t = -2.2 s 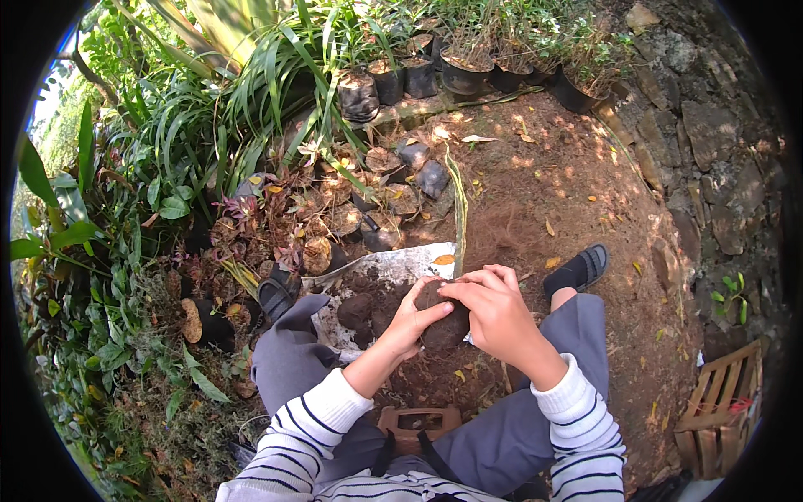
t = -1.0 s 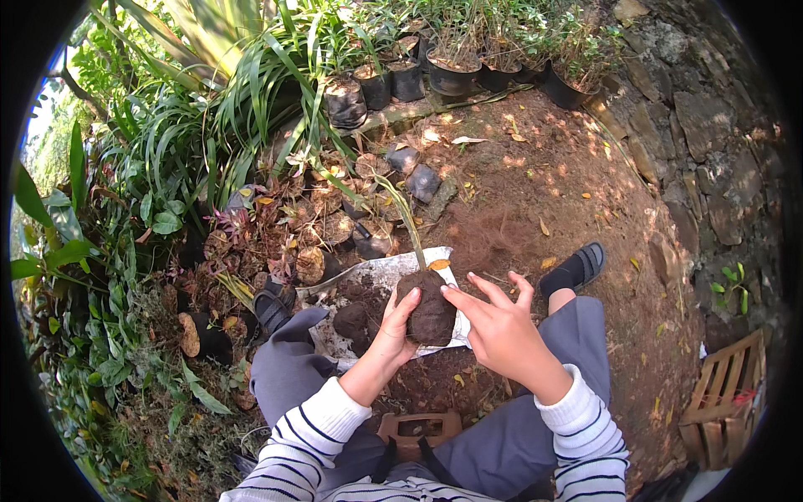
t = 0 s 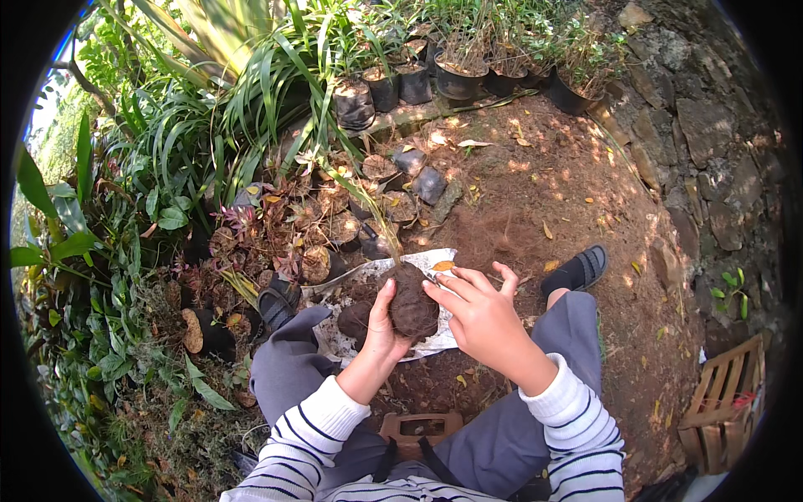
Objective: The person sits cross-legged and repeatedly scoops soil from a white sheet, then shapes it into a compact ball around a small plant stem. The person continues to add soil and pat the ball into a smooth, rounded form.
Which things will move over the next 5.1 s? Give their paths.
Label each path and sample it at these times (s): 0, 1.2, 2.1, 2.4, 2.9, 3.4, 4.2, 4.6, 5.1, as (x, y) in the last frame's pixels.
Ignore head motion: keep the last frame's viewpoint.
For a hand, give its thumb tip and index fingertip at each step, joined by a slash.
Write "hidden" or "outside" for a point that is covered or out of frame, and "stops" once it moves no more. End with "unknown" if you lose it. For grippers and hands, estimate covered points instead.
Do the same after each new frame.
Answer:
soil ball with snake plant leaf: (412, 302) (419, 308) (426, 315) (420, 313) (421, 312) (425, 311) (434, 322) (420, 324) (426, 316)
left hand: (386, 279)/(411, 274) (402, 283)/(422, 282) (405, 289)/(433, 288) (400, 286)/(430, 287) (405, 287)/(433, 288) (396, 281)/(433, 284) (415, 294)/(436, 289) (404, 288)/(429, 288) (416, 282)/(434, 288)
right hand: (452, 316)/(427, 286) (466, 323)/(435, 283) (475, 330)/(441, 295) (476, 330)/(443, 296) (462, 332)/(428, 309) (459, 338)/(420, 314) (469, 316)/(443, 290) (458, 317)/(426, 287) (521, 315)/(481, 288)

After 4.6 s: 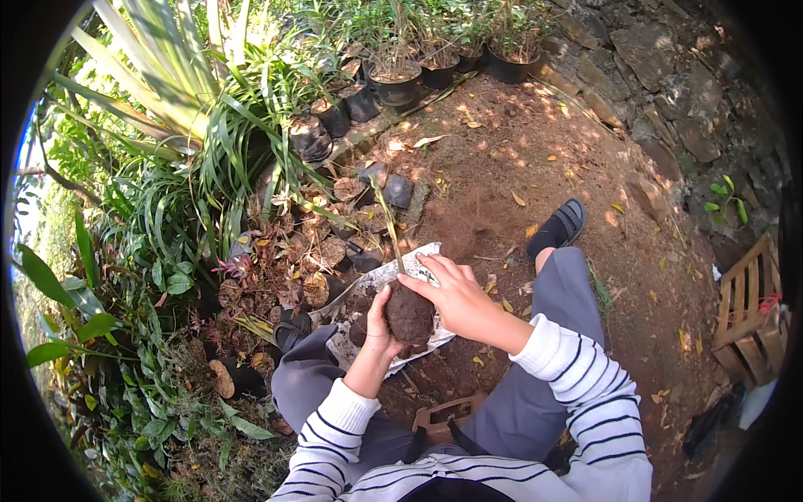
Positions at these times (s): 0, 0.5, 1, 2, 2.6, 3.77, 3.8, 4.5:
soil ball with snake plant leaf: (409, 312) (413, 304) (419, 297) (437, 303) (432, 298) (435, 306) (435, 306) (427, 292)
left hand: (387, 285)/(411, 280) (395, 277)/(414, 278) (405, 264)/(426, 270) (421, 272)/(439, 275) (450, 314)/(422, 278) (438, 325)/(446, 290) (439, 325)/(446, 290) (438, 310)/(429, 270)
right hand: (441, 298)/(403, 278) (493, 280)/(449, 266) (449, 274)/(433, 269) (447, 288)/(439, 275) (479, 313)/(447, 288) (479, 318)/(457, 293) (481, 317)/(459, 291) (472, 310)/(447, 283)

